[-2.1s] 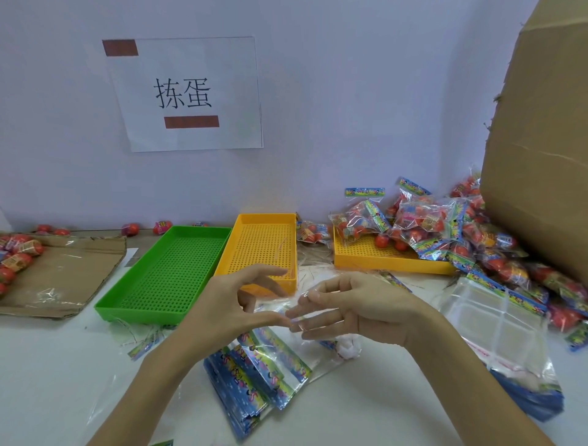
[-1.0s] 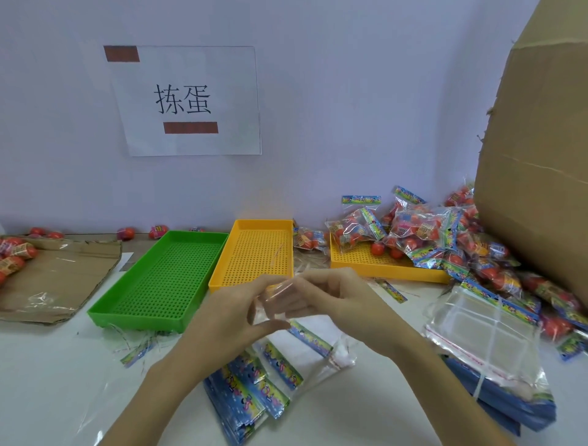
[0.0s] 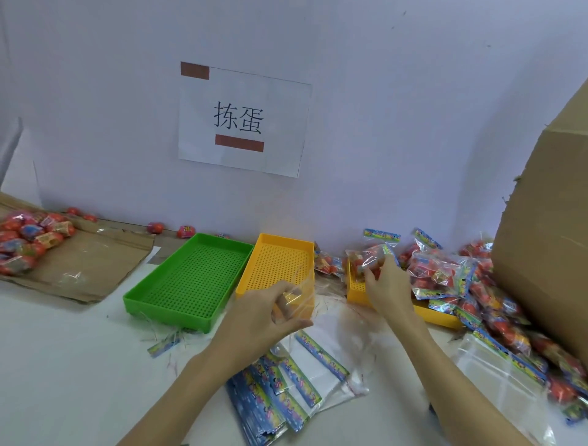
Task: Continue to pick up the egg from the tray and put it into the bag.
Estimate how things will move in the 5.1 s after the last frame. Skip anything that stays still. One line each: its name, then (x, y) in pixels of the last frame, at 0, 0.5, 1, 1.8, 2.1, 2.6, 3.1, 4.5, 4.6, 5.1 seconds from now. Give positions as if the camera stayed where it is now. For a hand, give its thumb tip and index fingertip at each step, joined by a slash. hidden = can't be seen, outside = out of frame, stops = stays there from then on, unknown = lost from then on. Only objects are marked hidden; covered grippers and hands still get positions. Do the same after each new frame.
clear plastic bag with colorful header: (289, 308) (295, 314) (296, 315) (295, 316) (292, 318) (293, 319) (289, 295) (288, 304) (288, 304) (293, 306)
red toy egg with pink wrapper: (374, 272) (323, 289) (319, 299) (293, 315) (286, 320) (298, 318) (278, 301) (275, 310) stops
red toy egg with green wrapper: hidden hidden hidden hidden hidden hidden hidden (343, 281) (334, 281) (332, 288)
left hand: (315, 323)/(304, 293) (319, 332)/(307, 292) (321, 326)/(305, 294) (319, 320)/(309, 301) (304, 325)/(309, 305) (315, 328)/(314, 304) (309, 295)/(294, 302) (304, 303)/(299, 293) (309, 305)/(303, 291) (303, 296)/(312, 289)
right hand: (367, 267)/(372, 268) (325, 297)/(324, 275) (323, 308)/(323, 287) (309, 308)/(301, 307) (292, 331)/(288, 322) (321, 303)/(313, 304) (367, 286)/(361, 277) (352, 278)/(341, 266) (341, 283)/(342, 262) (337, 289)/(333, 273)

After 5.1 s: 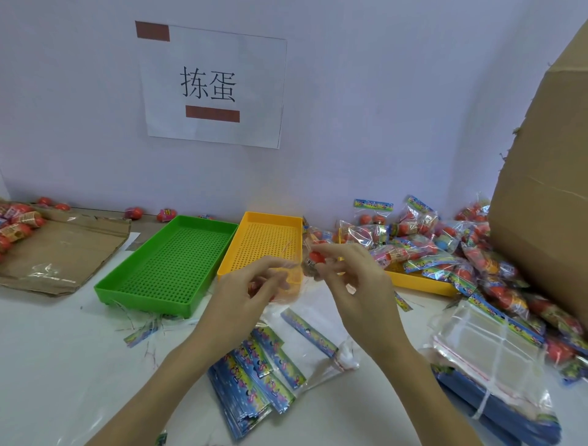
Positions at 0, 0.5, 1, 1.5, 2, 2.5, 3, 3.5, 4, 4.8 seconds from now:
clear plastic bag with colorful header: (274, 285) (281, 285) (282, 290) (280, 289) (284, 300) (288, 294) (285, 280) (288, 281) (281, 296) (275, 306)
red toy egg with pink wrapper: (254, 287) (271, 292) (271, 291) (271, 289) (270, 303) (279, 292) (278, 273) (281, 274) (277, 283) (261, 309)
red toy egg with green wrapper: (314, 263) (319, 258) (299, 281) (299, 280) (289, 304) (302, 295) (306, 283) (306, 282) (293, 303) (279, 333)
left hand: (283, 273)/(294, 266) (277, 266)/(297, 259) (279, 267)/(295, 257) (294, 278)/(297, 256) (310, 323)/(301, 265) (290, 299)/(302, 271) (289, 284)/(285, 256) (283, 299)/(289, 255) (283, 306)/(293, 266) (295, 326)/(300, 290)
right hand: (320, 263)/(315, 246) (324, 259)/(322, 244) (295, 294)/(299, 269) (303, 284)/(302, 268) (311, 281)/(309, 285) (299, 289)/(313, 275) (300, 291)/(300, 277) (313, 286)/(310, 274) (311, 289)/(302, 286) (302, 279)/(291, 287)

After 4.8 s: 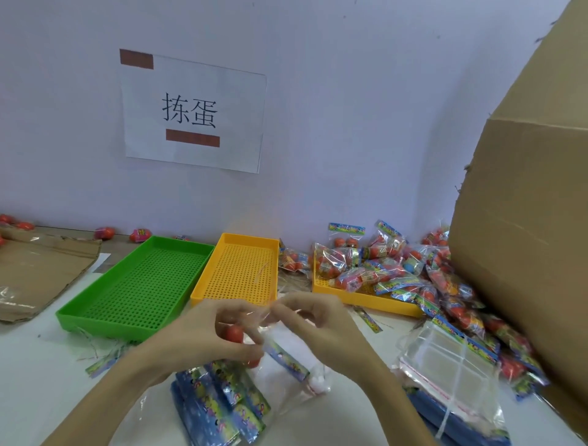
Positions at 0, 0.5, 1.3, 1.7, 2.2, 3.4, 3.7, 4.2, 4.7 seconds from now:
clear plastic bag with colorful header: (248, 331) (236, 307) (239, 308) (244, 315) (243, 312) (254, 336) (244, 329) (238, 318) (242, 326)
red toy egg with pink wrapper: (233, 335) (218, 309) (225, 311) (232, 317) (233, 315) (232, 344) (232, 352) (230, 343) (232, 351)
red toy egg with green wrapper: (251, 359) hidden hidden hidden hidden (264, 346) (253, 346) (254, 334) (256, 342)
red toy egg with pink wrapper: hidden hidden hidden hidden (364, 250) (249, 323) (236, 315) (230, 306) (237, 309)
sealed bag of toy eggs: (370, 275) (347, 272) (324, 273) stops
left hand: (267, 351)/(273, 314) (260, 318)/(251, 300) (264, 319)/(255, 303) (270, 325)/(261, 311) (272, 323)/(258, 304) (275, 325)/(272, 318) (269, 315)/(250, 315) (262, 303)/(246, 295) (268, 310)/(255, 305)
right hand: (275, 303)/(264, 311) (369, 277)/(350, 271) (375, 275)/(368, 266) (368, 279)/(364, 264) (355, 247)/(356, 242) (268, 320)/(260, 315) (323, 275)/(310, 268) (369, 273)/(365, 269) (349, 268)/(355, 264)

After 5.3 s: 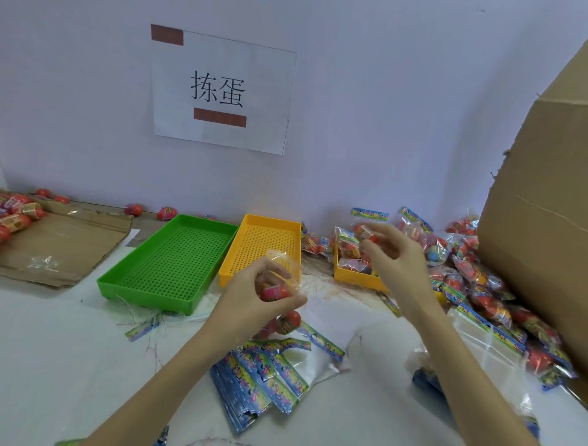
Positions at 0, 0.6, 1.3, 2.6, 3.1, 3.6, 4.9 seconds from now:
clear plastic bag with colorful header: (278, 303) (281, 308) (284, 311) (297, 327) (302, 314) (301, 319) (302, 333)
red toy egg with pink wrapper: (265, 329) (268, 329) (272, 329) (285, 336) (286, 329) (283, 332) (284, 344)
red toy egg with green wrapper: (288, 322) (287, 331) (292, 327) (309, 341) (310, 331) (306, 340) (308, 354)
red toy egg with pink wrapper: (276, 293) (278, 304) (289, 308) (300, 317) (294, 299) (296, 311) (301, 325)
red toy egg with orange wrapper: (367, 235) (310, 271) (301, 283) (314, 315) (317, 301) (319, 315) (321, 326)
left hand: (306, 298)/(289, 278) (313, 312)/(301, 274) (302, 283)/(307, 269) (283, 261)/(298, 263) (312, 308)/(307, 274) (286, 275)/(294, 281) (301, 287)/(313, 285)
right hand: (365, 239)/(362, 224) (306, 287)/(308, 261) (306, 295)/(303, 271) (309, 292)/(314, 299) (330, 269)/(343, 246) (340, 271)/(334, 264) (318, 281)/(320, 272)

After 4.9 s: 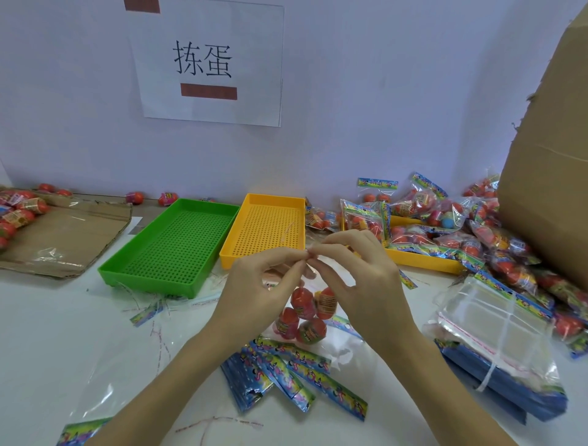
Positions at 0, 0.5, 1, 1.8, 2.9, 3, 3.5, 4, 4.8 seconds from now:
clear plastic bag with colorful header: (305, 311) (306, 319) (280, 293) (287, 290) (267, 288) (268, 289) (272, 295) (288, 297) (303, 298)
red toy egg with pink wrapper: (287, 323) (291, 333) (267, 302) (271, 300) (251, 298) (252, 299) (255, 304) (273, 307) (287, 311)
red toy egg with green wrapper: (311, 331) (317, 339) (290, 304) (295, 304) (276, 301) (277, 303) (280, 310) (297, 312) (312, 312)
red toy egg with pink wrapper: (303, 303) (306, 310) (278, 282) (283, 280) (265, 277) (267, 278) (269, 282) (285, 284) (296, 286)
red toy egg with orange wrapper: (324, 303) (326, 310) (298, 277) (305, 277) (286, 274) (288, 276) (292, 283) (308, 284) (318, 283)
left hand: (301, 264)/(313, 261) (306, 271)/(317, 267) (262, 246)/(275, 244) (273, 245)/(285, 243) (259, 238)/(264, 239) (262, 241)/(266, 241) (268, 244)/(271, 245) (276, 244)/(284, 248) (275, 263)/(279, 252)
right hand: (319, 257)/(321, 247) (321, 260)/(325, 263) (394, 240)/(399, 242) (347, 257)/(329, 241) (362, 252)/(357, 229) (351, 258)/(345, 247) (340, 257)/(326, 262) (324, 263)/(315, 264) (337, 265)/(331, 254)

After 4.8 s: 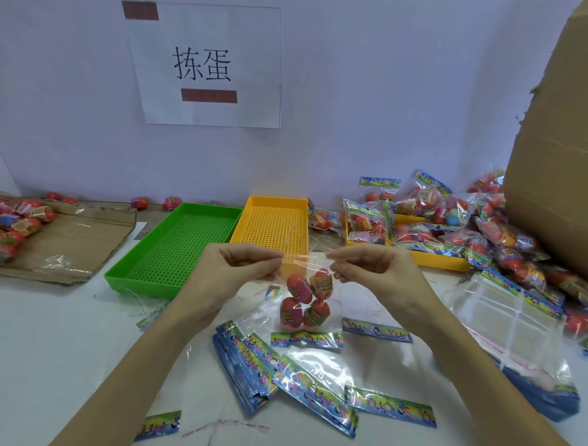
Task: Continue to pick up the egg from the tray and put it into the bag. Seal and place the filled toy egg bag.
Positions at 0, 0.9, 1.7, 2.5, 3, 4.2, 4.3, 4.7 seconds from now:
clear plastic bag with colorful header: (307, 300) (303, 293) (299, 306) (303, 283) (302, 253) (481, 213) stops
red toy egg with pink wrapper: (291, 313) (288, 303) (288, 320) (312, 298) (318, 261) hidden hidden hidden
red toy egg with green wrapper: (316, 314) (312, 303) (312, 307) (313, 271) (310, 241) hidden hidden hidden
red toy egg with pink wrapper: (300, 288) (296, 280) (284, 295) (286, 290) (293, 266) hidden hidden hidden
red toy egg with orange wrapper: (322, 284) (318, 275) (304, 285) (286, 268) (283, 247) hidden hidden hidden
left hand: (277, 265)/(281, 254) (269, 263)/(279, 261) (304, 264)/(303, 264) (283, 255)/(272, 257) (304, 283)/(293, 252) (359, 350)/(377, 320) (357, 349)/(378, 332) (325, 299)/(336, 286)
right hand: (340, 266)/(334, 254) (341, 253)/(330, 257) (320, 260)/(318, 244) (333, 247)/(322, 258) (334, 260)/(325, 277) (407, 238)/(411, 225) (389, 237)/(383, 223) (357, 248)/(340, 255)

